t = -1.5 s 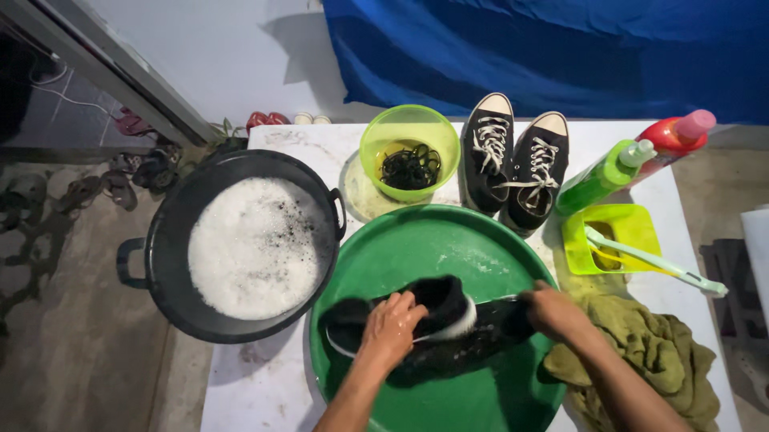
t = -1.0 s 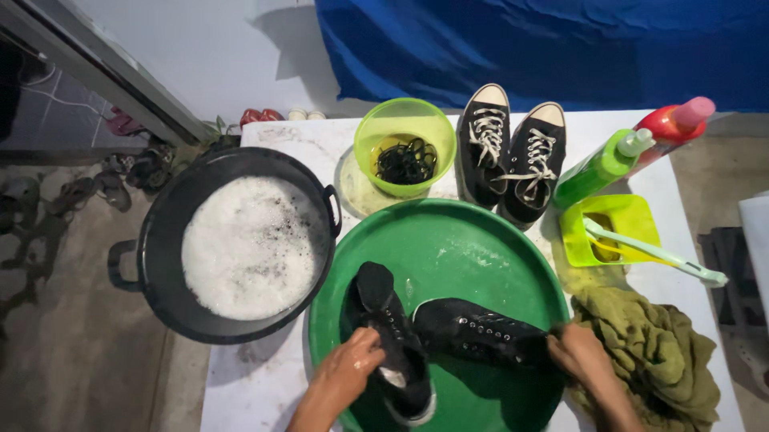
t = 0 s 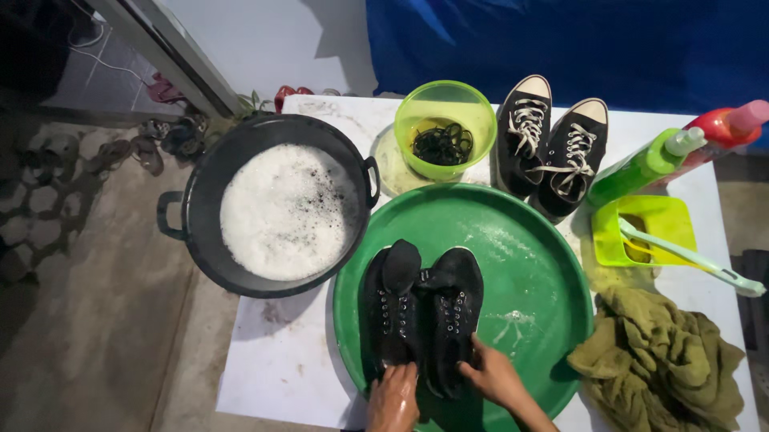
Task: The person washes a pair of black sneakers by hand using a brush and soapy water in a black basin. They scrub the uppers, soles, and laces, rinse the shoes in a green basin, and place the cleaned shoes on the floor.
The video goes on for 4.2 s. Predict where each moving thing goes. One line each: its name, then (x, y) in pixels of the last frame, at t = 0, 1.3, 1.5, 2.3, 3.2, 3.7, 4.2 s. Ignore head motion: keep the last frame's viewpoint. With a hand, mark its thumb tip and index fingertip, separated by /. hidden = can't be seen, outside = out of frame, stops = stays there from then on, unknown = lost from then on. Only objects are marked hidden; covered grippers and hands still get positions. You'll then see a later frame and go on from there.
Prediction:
black sneaker with white sole: (390, 314) (397, 288) (393, 257) (307, 204) (368, 140) (341, 177) (337, 176)
black sneaker with white sole: (453, 318) (453, 305) (465, 277) (362, 217) (299, 170) (287, 199) (283, 200)
left hand: (415, 383)/(412, 364) (416, 327)/(408, 332) (407, 309)/(397, 315) (289, 274)/(287, 263) (310, 198)/(269, 165) (272, 190)/(273, 176) (266, 192)/(270, 178)
right hand: (451, 365)/(468, 327) (474, 306)/(442, 301) (485, 295)/(441, 291) (357, 225)/(336, 218) (357, 198)/(371, 162) (354, 174)/(361, 144) (348, 169)/(351, 143)

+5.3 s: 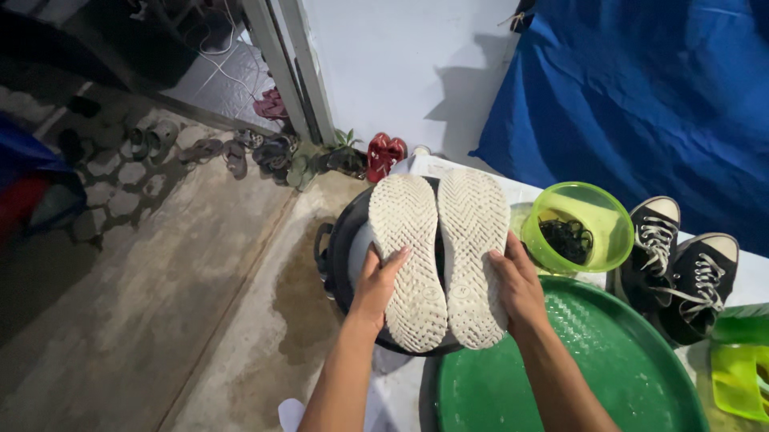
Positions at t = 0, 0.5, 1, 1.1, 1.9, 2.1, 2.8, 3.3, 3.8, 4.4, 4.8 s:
black sneaker with white sole: (473, 257) (477, 252) (475, 260) (474, 261) (405, 285) (388, 289) (379, 274) (350, 298) (382, 298) (301, 299) (180, 290)
black sneaker with white sole: (408, 262) (408, 258) (409, 266) (409, 267) (380, 283) (419, 270) (436, 268) (419, 267) (442, 297) (395, 298) (288, 294)
left hand: (404, 252)/(401, 235) (402, 252)/(401, 235) (405, 258)/(404, 240) (405, 259)/(401, 242) (372, 289)/(401, 273) (365, 290)/(397, 276) (366, 272)/(383, 264) (400, 363)/(405, 351) (403, 362)/(412, 350) (328, 377)/(340, 361) (226, 376)/(239, 359)
right hand: (493, 254)/(497, 227) (494, 258)/(482, 240) (495, 259)/(482, 249) (495, 259)/(482, 247) (421, 302)/(431, 281) (418, 314)/(426, 284) (427, 328)/(422, 305) (419, 319)/(427, 309) (416, 378)/(418, 317) (382, 396)/(365, 351) (278, 401)/(269, 368)

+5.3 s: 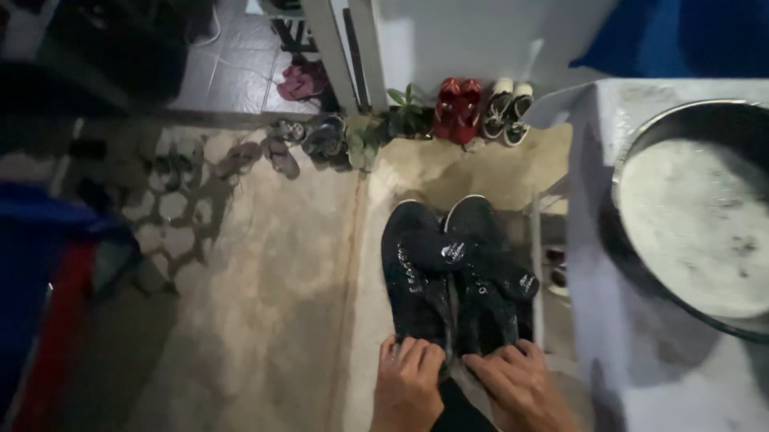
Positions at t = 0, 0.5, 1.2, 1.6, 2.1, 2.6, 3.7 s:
black sneaker with white sole: (416, 278) (413, 210) (412, 210) (411, 218) (409, 217) (408, 211) (408, 211)
black sneaker with white sole: (483, 276) (471, 240) (433, 221) (435, 235) (430, 229) stops
left hand: (431, 367)/(436, 361) (414, 294)/(409, 294) (404, 245)/(409, 240) (399, 265)/(408, 258) (404, 261)/(407, 250) (405, 262)/(412, 267) outside
right hand: (489, 380)/(470, 353) (454, 323)/(448, 308) (421, 254)/(420, 245) (415, 272)/(414, 261) (412, 254)/(416, 247) (407, 266)/(415, 256) outside

